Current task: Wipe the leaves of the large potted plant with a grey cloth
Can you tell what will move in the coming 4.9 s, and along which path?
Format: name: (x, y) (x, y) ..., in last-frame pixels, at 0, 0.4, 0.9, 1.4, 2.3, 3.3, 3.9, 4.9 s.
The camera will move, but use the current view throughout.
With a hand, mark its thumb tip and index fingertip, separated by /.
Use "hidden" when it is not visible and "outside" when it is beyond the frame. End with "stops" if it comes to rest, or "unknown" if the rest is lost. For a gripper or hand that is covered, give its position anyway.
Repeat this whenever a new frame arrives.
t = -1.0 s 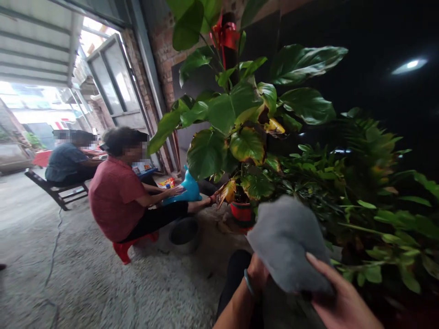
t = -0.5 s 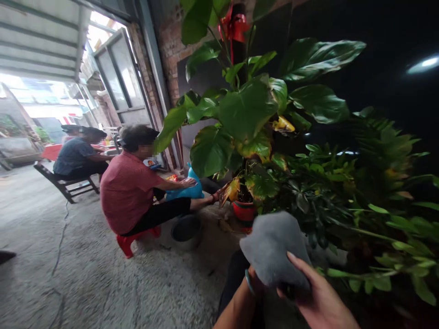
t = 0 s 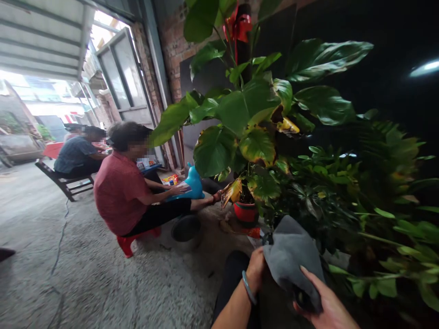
grey cloth: (292, 259) (293, 247) (293, 253) (292, 211) (353, 297) (332, 273) (328, 293) (315, 284)
right hand: (297, 264)/(298, 268) (298, 260)/(293, 257) (293, 270)/(293, 266) (346, 266)/(340, 261) (355, 273)/(344, 270) (363, 267)/(344, 264) (364, 269)/(346, 267) (365, 273)/(352, 269)

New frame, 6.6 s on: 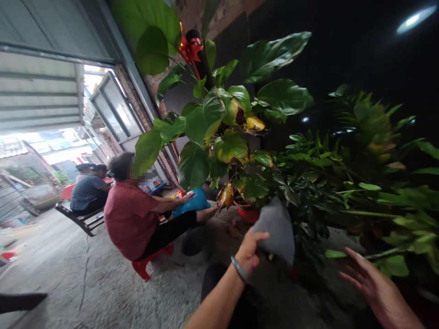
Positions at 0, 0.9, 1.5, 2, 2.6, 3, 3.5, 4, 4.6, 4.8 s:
grey cloth: (276, 231) (288, 233) (286, 208) (327, 192) (325, 203) (329, 254) (324, 289) (303, 281) (301, 292) (266, 209)
left hand: (266, 237)/(265, 226) (270, 249)/(271, 222) (269, 228)/(271, 203) (298, 210)/(298, 186) (301, 216)/(298, 197) (306, 244)/(306, 228) (305, 279)/(304, 259) (290, 269)/(290, 250) (283, 289)/(285, 260) (246, 215)/(251, 199)
right hand: (356, 257)/(348, 253) (365, 257)/(355, 255) (364, 258)/(354, 253) (369, 259)/(357, 254) (360, 259)/(352, 253) (363, 257)/(354, 256) (366, 257)/(352, 256) (365, 259)/(355, 256) (365, 262)/(356, 257) (365, 259)/(359, 256)

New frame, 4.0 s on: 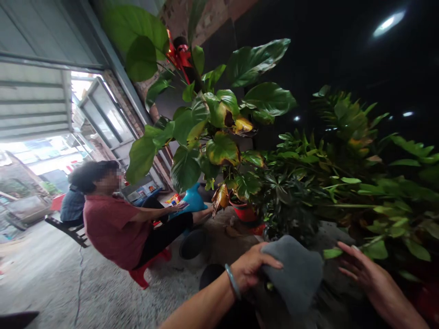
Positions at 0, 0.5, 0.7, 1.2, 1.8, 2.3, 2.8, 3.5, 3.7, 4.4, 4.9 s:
grey cloth: (294, 271) (292, 281) (257, 206) (252, 227) (262, 272) (271, 255) (281, 237) (311, 265) (311, 208) (296, 208) (281, 219)
left hand: (281, 261)/(281, 243) (275, 280)/(278, 253) (238, 213)/(242, 197) (242, 233)/(242, 221) (254, 268)/(253, 256) (265, 257)/(263, 242) (270, 250)/(267, 228) (293, 263)/(291, 240) (288, 220)/(285, 192) (281, 224)/(275, 199) (258, 230)/(262, 207)
right hand: (350, 247)/(342, 245) (349, 249)/(343, 245) (349, 247)/(345, 245) (355, 250)/(350, 248) (356, 252)/(350, 248) (350, 249)/(347, 247) (346, 249)/(340, 245) (355, 248)/(344, 246) stops

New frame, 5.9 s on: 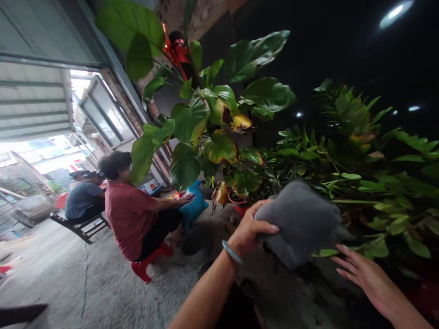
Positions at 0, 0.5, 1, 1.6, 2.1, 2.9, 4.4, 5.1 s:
grey cloth: (299, 223) (287, 274) (284, 279) (269, 253) (267, 248) (276, 207) (314, 264) (294, 258)
left hand: (279, 233)/(276, 205) (272, 272)/(273, 247) (270, 279)/(270, 254) (250, 267)/(252, 236) (255, 249)/(256, 233) (261, 217)/(257, 193) (303, 261)/(296, 241) (282, 269)/(278, 237)
right hand: (342, 249)/(338, 247) (343, 248)/(339, 247) (343, 247)/(340, 244) (341, 244)/(337, 243) (336, 245)/(334, 242) (337, 248)/(334, 241) (349, 248)/(344, 246) (352, 248)/(348, 246)

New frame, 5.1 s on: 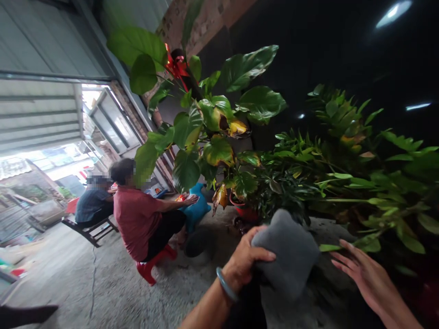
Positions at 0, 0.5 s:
grey cloth: (286, 252) (281, 263)
left hand: (274, 262)/(272, 234) (273, 271)/(269, 245)

